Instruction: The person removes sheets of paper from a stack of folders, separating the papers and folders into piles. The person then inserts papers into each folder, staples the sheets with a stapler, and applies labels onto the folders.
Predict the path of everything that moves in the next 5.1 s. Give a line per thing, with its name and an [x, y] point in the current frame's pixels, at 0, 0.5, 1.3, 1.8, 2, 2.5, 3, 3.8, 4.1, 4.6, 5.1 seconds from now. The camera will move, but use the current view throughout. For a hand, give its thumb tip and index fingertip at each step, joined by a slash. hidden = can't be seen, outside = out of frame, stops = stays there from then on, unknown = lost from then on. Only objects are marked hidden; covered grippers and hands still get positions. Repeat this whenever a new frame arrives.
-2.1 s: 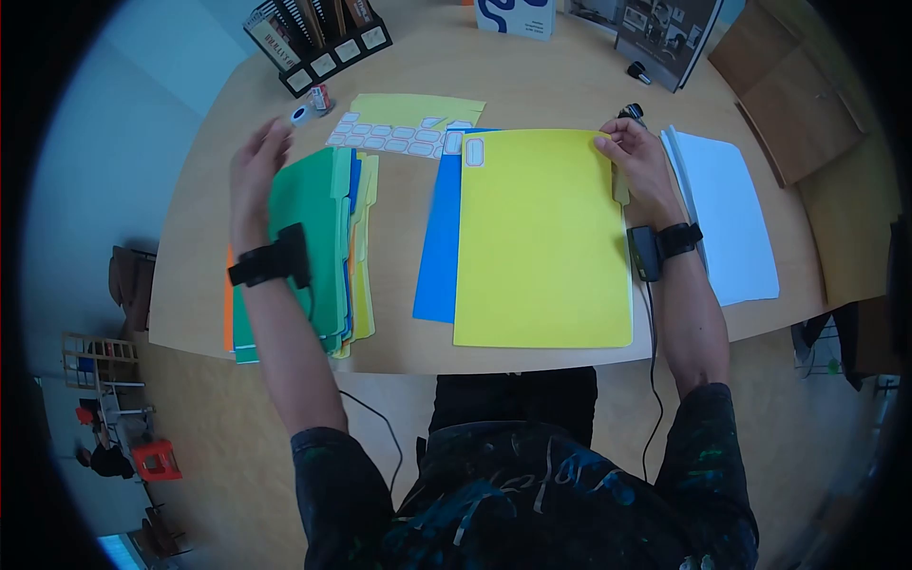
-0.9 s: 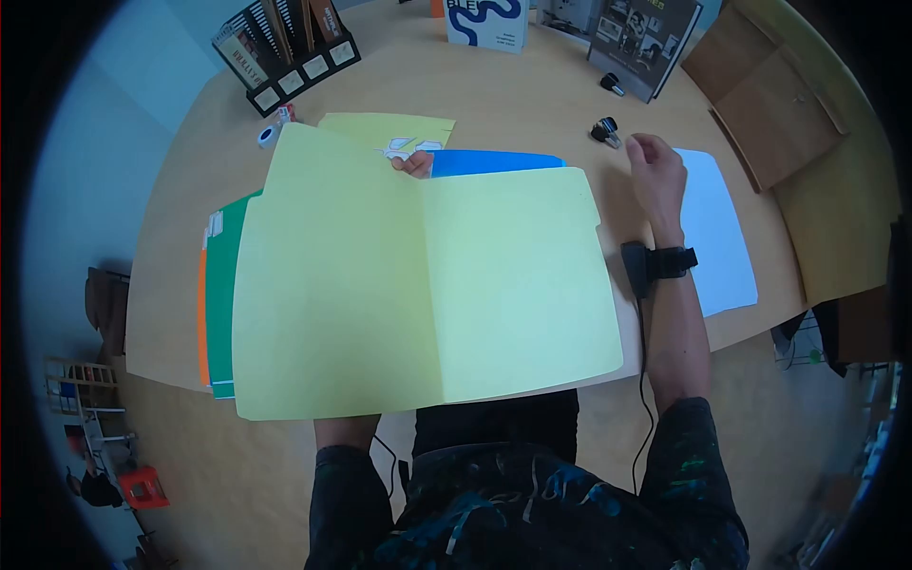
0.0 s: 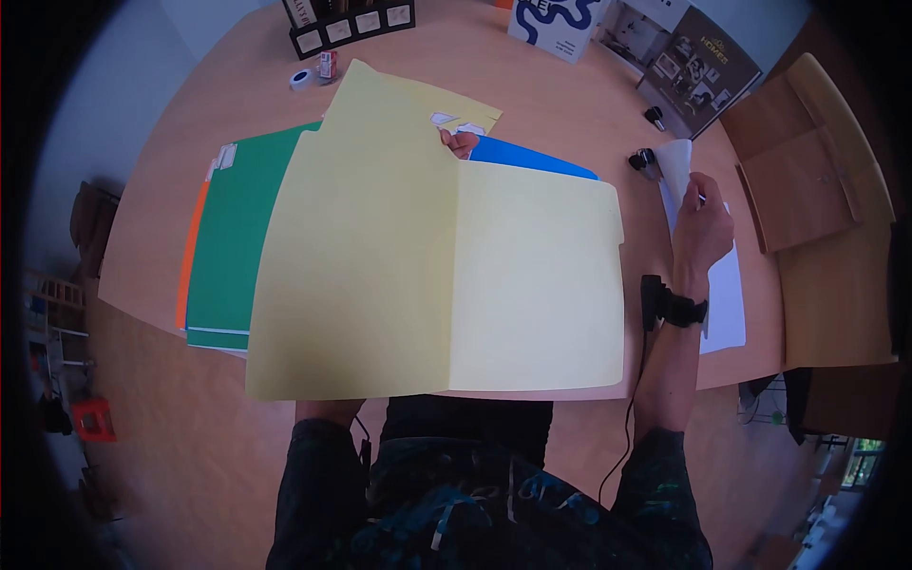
yellow file folder: [452, 274] [450, 274] [452, 273] [426, 274] [431, 273] [436, 272] [438, 273] [427, 268] stops
white paper sheets: [705, 235] [718, 264] [724, 217] [529, 290] [532, 292] [532, 273] stops
small black stapler: [644, 162] [644, 162] [644, 162] [644, 162] [644, 162] [644, 162] [644, 162] [620, 127] [505, 150] [640, 157] [636, 158]
left hand: [389, 166]/[416, 161] [410, 164]/[437, 161] [398, 161]/[425, 158] [394, 163]/[419, 159] [397, 162]/[423, 159] [401, 160]/[425, 158] [407, 163]/[432, 161] [399, 155]/[423, 153] [411, 148]/[435, 148] [421, 149]/[442, 148] [441, 148]/[460, 149]
right hand: [694, 183]/[696, 177] [672, 208]/[669, 203] [701, 174]/[703, 171] [585, 287]/[570, 276] [553, 289]/[533, 236] [543, 304]/[535, 229] [621, 179]/[627, 169] [606, 136]/[622, 121] [495, 164]/[504, 140] [622, 156]/[641, 154] [623, 165]/[637, 159]

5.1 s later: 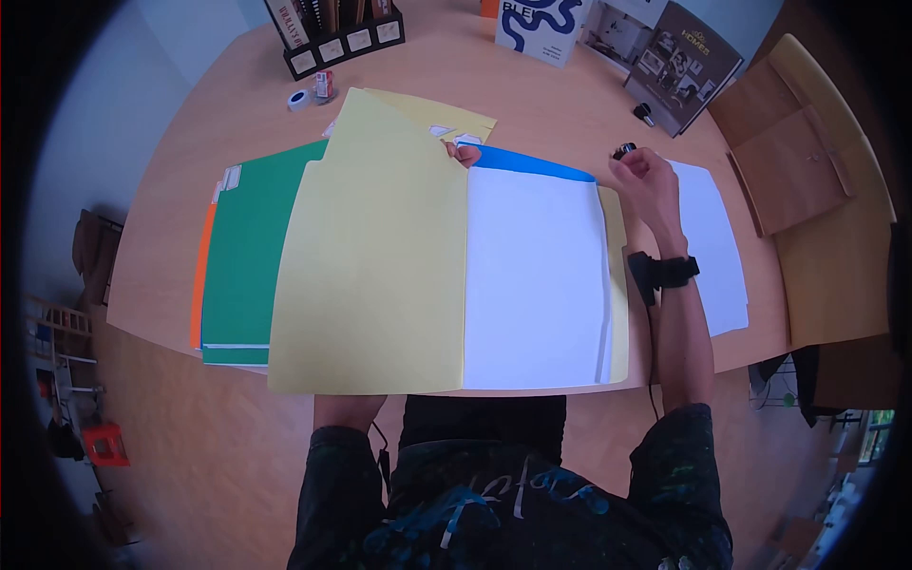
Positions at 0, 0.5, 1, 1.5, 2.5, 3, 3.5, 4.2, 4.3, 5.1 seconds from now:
yellow file folder: [439, 274] [440, 274] [460, 278] [543, 279] [540, 283] [523, 210] [286, 178] [256, 253] stops
blue file folder: [527, 164] [527, 164] [527, 164] [527, 164] [527, 164] [527, 164] [527, 164] [525, 256] [518, 265] [544, 258]
left hand: [442, 160]/[459, 160] [457, 163]/[469, 163] [487, 159]/[483, 161] [493, 196]/[478, 174] [507, 210]/[502, 191] [454, 139]/[453, 133] [205, 116]/[210, 112] [469, 161]/[436, 147] [466, 161]/[431, 148] [477, 162]/[463, 146]
right hand: [616, 163]/[628, 157] [585, 247]/[583, 206] [584, 247]/[585, 203] [602, 230]/[606, 189] [491, 172]/[492, 152] [645, 156]/[632, 160] [580, 203]/[597, 177] [584, 193]/[591, 162] [581, 190]/[578, 175] [608, 164]/[584, 177]

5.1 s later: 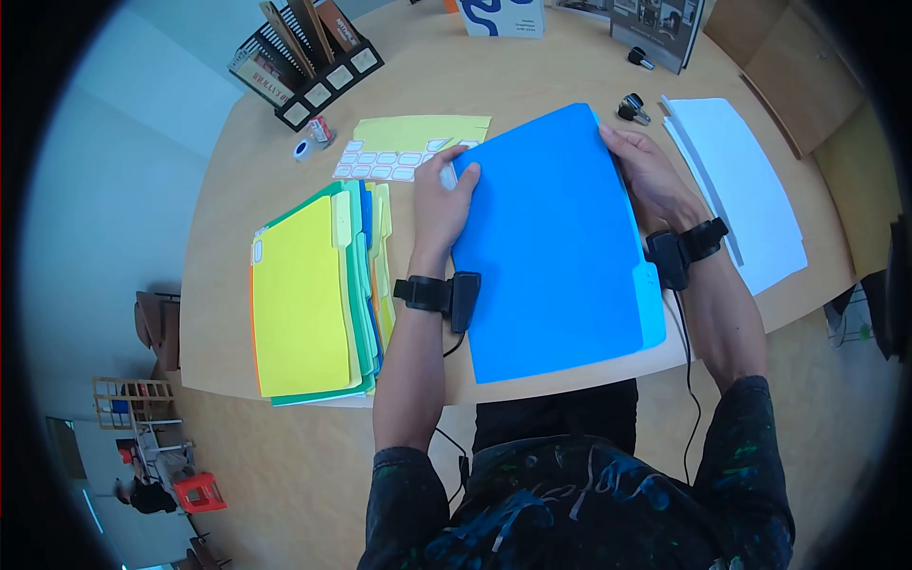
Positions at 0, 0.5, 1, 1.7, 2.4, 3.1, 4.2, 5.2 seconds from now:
blue file folder: [553, 249] [572, 253] [523, 265] [483, 276] [461, 277] [473, 276] stops
white paper sheets: [741, 188] [741, 188] [751, 194] [570, 89] [558, 262] [560, 258] [571, 260] [569, 264]
small black stapler: [633, 108] [633, 108] [633, 108] [633, 108] [633, 108] [633, 108] [547, 103] [621, 106]
left hand: [473, 164]/[458, 152] [477, 157]/[474, 152] [402, 162]/[424, 160] [381, 176]/[409, 173] [379, 192]/[404, 186] [388, 188]/[411, 183] [387, 167]/[408, 166] [426, 151]/[442, 148]
right hand: [605, 126]/[587, 147] [617, 122]/[590, 141] [688, 127]/[697, 108] [635, 145]/[624, 138] [562, 266]/[547, 191] [550, 246]/[530, 183] [532, 118]/[546, 107] [594, 167]/[611, 154]

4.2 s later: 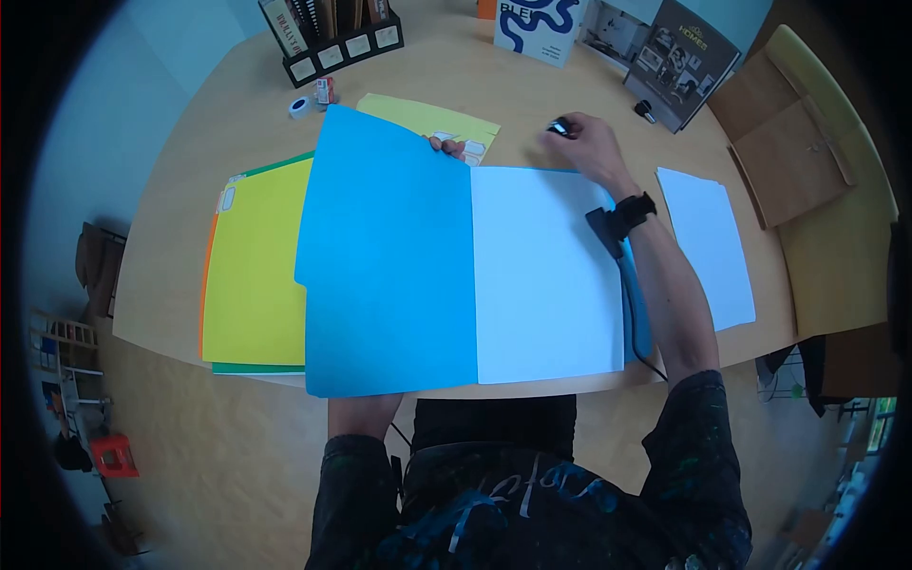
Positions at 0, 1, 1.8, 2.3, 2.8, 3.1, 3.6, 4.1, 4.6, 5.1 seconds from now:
blue file folder: [459, 271] [461, 272] [561, 272] [552, 283] [552, 292] [534, 246] [533, 242] [529, 235] [531, 244] [530, 251]
white paper sheets: [547, 275] [545, 279] [562, 386] [555, 384] [541, 397] [523, 362] [522, 359] [518, 361] [509, 366] [511, 369]
small black stapler: [561, 128] [624, 148] stops
left hand: [396, 144]/[417, 149] [447, 139]/[458, 141] [500, 181]/[492, 173] [495, 178]/[491, 178] [510, 180]/[505, 181] [465, 151]/[464, 147] [459, 144]/[462, 144] [456, 140]/[462, 142] [460, 150]/[457, 153] [458, 147]/[458, 133]
right hand: [546, 137]/[558, 131] [590, 195]/[606, 188] [605, 183]/[597, 173] [500, 145]/[495, 132] [501, 163]/[503, 155] [614, 138]/[615, 127] [611, 176]/[602, 168] [607, 173]/[592, 169] [603, 176]/[584, 190] [588, 189]/[582, 195]

